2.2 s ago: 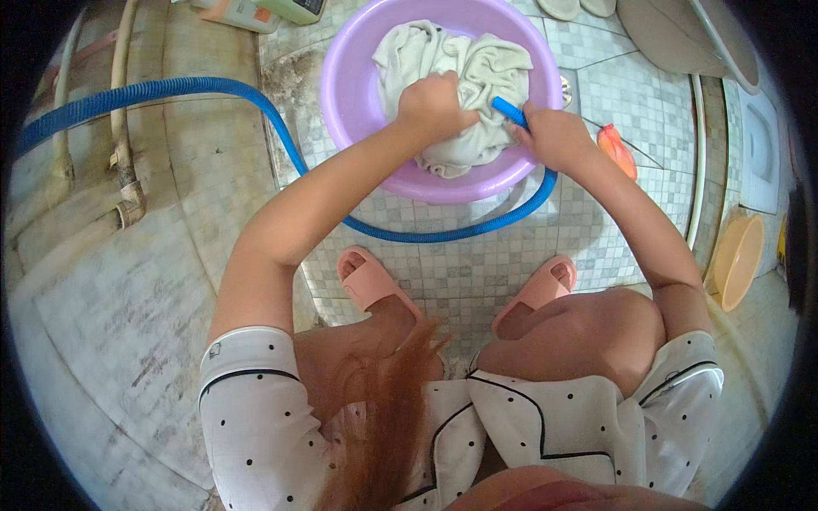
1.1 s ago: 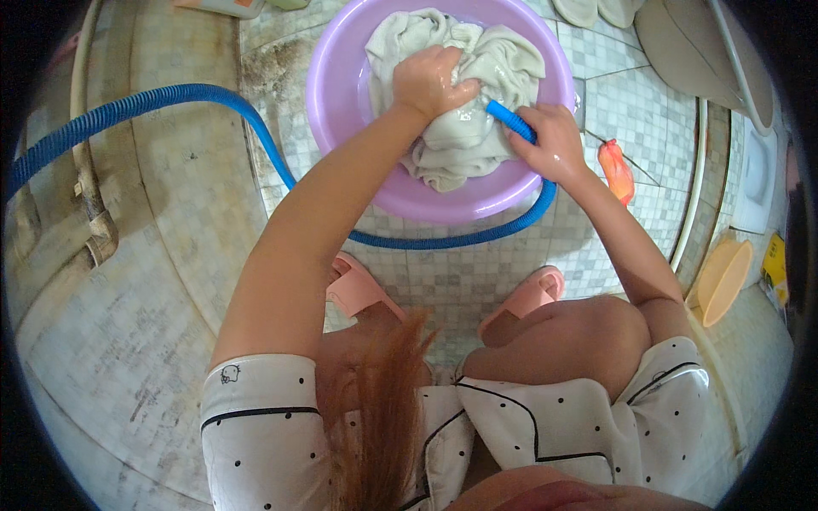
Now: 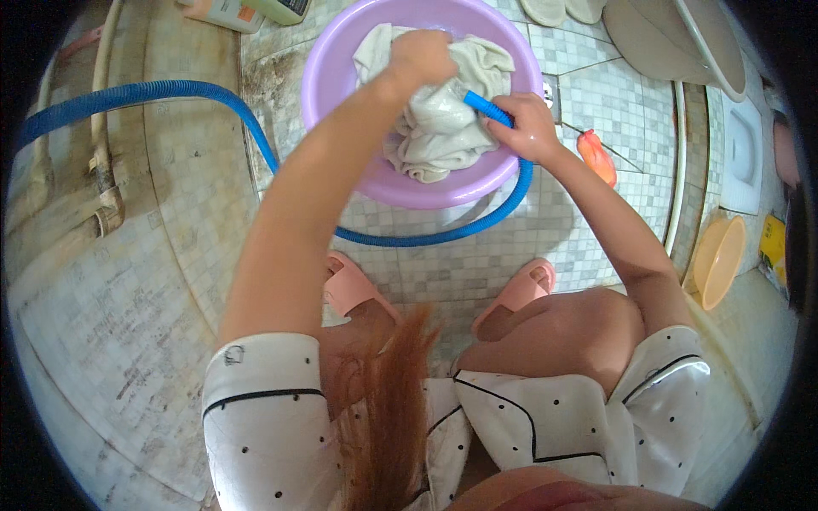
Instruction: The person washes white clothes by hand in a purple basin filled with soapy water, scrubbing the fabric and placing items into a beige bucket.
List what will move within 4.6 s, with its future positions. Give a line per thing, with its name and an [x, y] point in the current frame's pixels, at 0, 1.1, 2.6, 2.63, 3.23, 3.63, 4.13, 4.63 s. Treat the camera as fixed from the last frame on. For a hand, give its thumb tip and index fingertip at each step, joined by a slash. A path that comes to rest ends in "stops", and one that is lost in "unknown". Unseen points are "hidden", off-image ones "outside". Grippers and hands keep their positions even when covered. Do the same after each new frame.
blue corrugated hose: [265, 148] [346, 192] [287, 119] [287, 119] [282, 86] [290, 95] [296, 120] [284, 145]
white sweater with embroidered flowers: [437, 105] [426, 125] [433, 102] [434, 101] [421, 100] [414, 97] [427, 88] [440, 101]
left hand: [451, 67]/[446, 44] [462, 80]/[476, 58] [461, 79]/[453, 43] [462, 74]/[452, 42] [395, 109]/[402, 84] [463, 114]/[465, 77] [461, 93]/[459, 68] [445, 129]/[453, 80]
right hand: [491, 123]/[503, 121] [504, 144]/[514, 135] [498, 137]/[506, 130] [498, 135]/[506, 129] [501, 135]/[512, 131] [500, 139]/[514, 135] [504, 117]/[502, 97] [525, 124]/[519, 98]

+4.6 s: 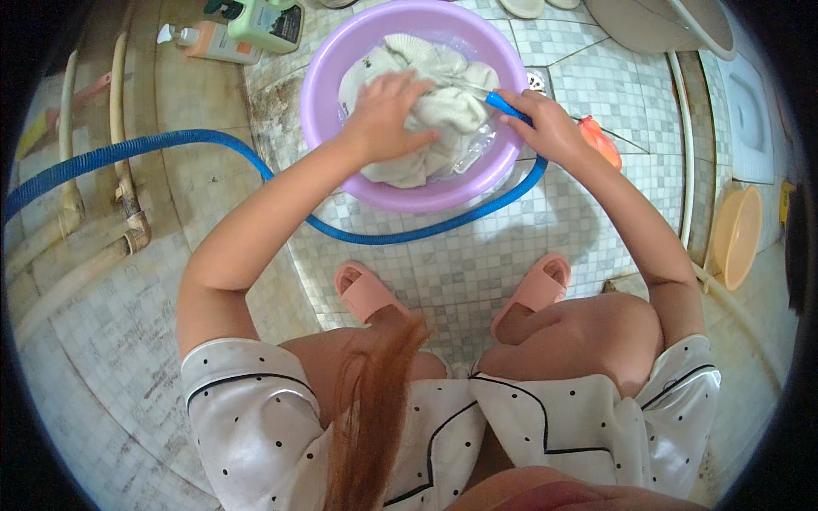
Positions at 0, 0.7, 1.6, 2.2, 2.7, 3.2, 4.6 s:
blue corrugated hose: [265, 171] [280, 184] [282, 192] [271, 170] stops
white sweater with embroidered flowers: [422, 110] [423, 111] [426, 104] [422, 104] [398, 101] [409, 111] [384, 109]
left hand: [431, 136]/[431, 87] [443, 103]/[431, 69] [435, 98]/[424, 68] [212, 158]/[197, 124] [205, 271]/[185, 244] [398, 94]/[383, 60] [366, 108]/[363, 80]
right hand: [508, 119]/[499, 93] [482, 102]/[471, 81] [517, 92]/[520, 76] [474, 48]/[472, 19] [417, 92]/[420, 37] [441, 109]/[426, 77] [434, 96]/[413, 52]

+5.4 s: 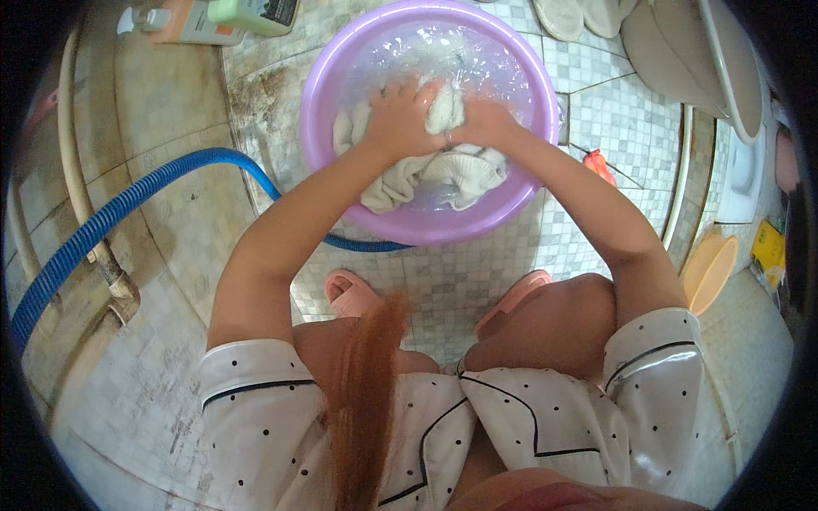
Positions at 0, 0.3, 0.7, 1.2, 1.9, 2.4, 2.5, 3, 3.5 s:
white sweater with embroidered flowers: [428, 153] [437, 144] [452, 142] [466, 141] [472, 142] [459, 170] [418, 251] stops
cream-white knit garment: hidden hidden hidden [703, 101] [662, 115] [748, 84] hidden [214, 160] [264, 170]
beige bucket: [693, 57] [693, 57] [699, 54] [695, 113] [684, 127] stops
left hand: [441, 137]/[438, 81] [442, 120]/[436, 69] [436, 118]/[428, 74] [420, 113]/[415, 69] [424, 109]/[421, 67] [438, 101]/[434, 60] [428, 86]/[421, 41] [533, 145]/[539, 12] [222, 200]/[201, 127]
right hand: [446, 144]/[458, 99] [448, 138]/[459, 106] [698, 59]/[712, 47] [679, 131]/[691, 132] [664, 118]/[667, 90] unknown

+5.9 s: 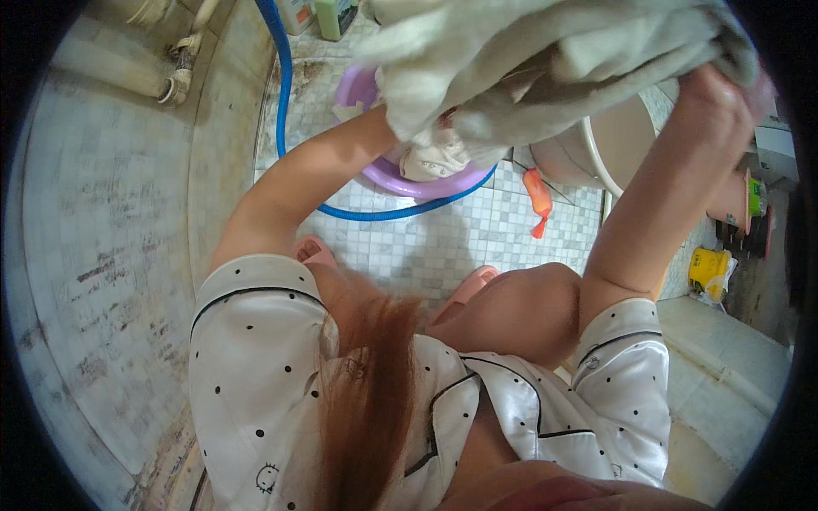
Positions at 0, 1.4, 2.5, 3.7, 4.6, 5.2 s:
white sweater with embroidered flowers: [550, 61] [434, 93] [445, 121] [413, 117] [398, 101] [455, 27]
cream-white knit garment: [432, 151] hidden hidden hidden hidden [448, 112]
left hand: [458, 85]/[453, 69] [439, 82]/[434, 64] [445, 94]/[440, 77] [431, 151]/[448, 106] [425, 115]/[427, 71] [441, 30]/outside

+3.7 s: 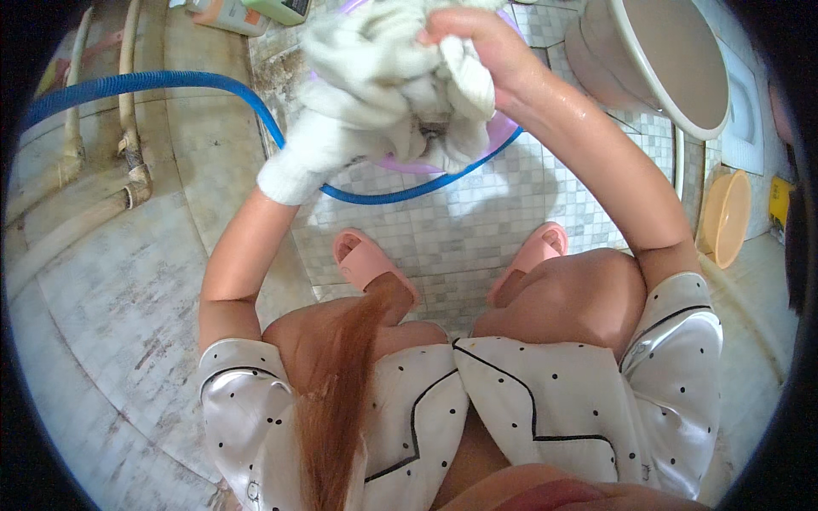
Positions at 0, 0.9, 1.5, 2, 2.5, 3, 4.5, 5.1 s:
white sweater with embroidered flowers: [390, 87] [369, 72] outside [693, 16] [631, 60] [631, 60] hidden hidden
cream-white knit garment: hidden hidden [439, 60] [439, 60] [439, 60] [439, 60] [418, 87] [421, 98]
beige bucket: [652, 61] [652, 61] [652, 61] [652, 61] [652, 61] [661, 53] [653, 18] [653, 18]
left hand: [418, 127]/[416, 65] [380, 93]/[364, 34] outside [677, 7]/outside [660, 40]/[664, 36] [377, 57]/[390, 35] [420, 108]/[408, 63] [417, 94]/[408, 54]
right hand: [421, 31]/[400, 32] outside/[467, 0] outside unknown

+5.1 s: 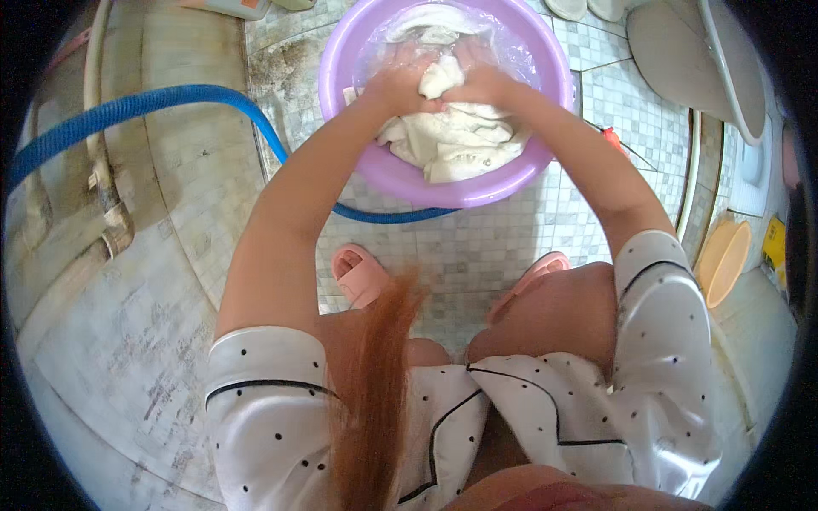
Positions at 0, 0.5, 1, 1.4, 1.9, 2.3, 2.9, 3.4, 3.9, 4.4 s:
cream-white knit garment: [447, 115] [464, 108] [454, 97] [449, 95] [449, 99] [447, 98] [447, 98] [447, 101] [460, 96] [455, 98]
left hand: [438, 104]/[433, 56] [417, 54]/[417, 35] [380, 117]/[404, 78] [445, 100]/[443, 46] [440, 91]/[438, 44] [436, 93]/[428, 49] [443, 89]/[436, 43] [440, 88]/[428, 44] [457, 76]/[445, 31] [449, 99]/[432, 35]
right hand: [443, 98]/[454, 41] [479, 43]/[478, 37] [500, 85]/[503, 82] [466, 94]/[464, 43] [458, 83]/[465, 38] [458, 78]/[442, 40] [460, 71]/[445, 36] [459, 73]/[445, 32] [461, 59]/[472, 60] [511, 59]/[515, 54]

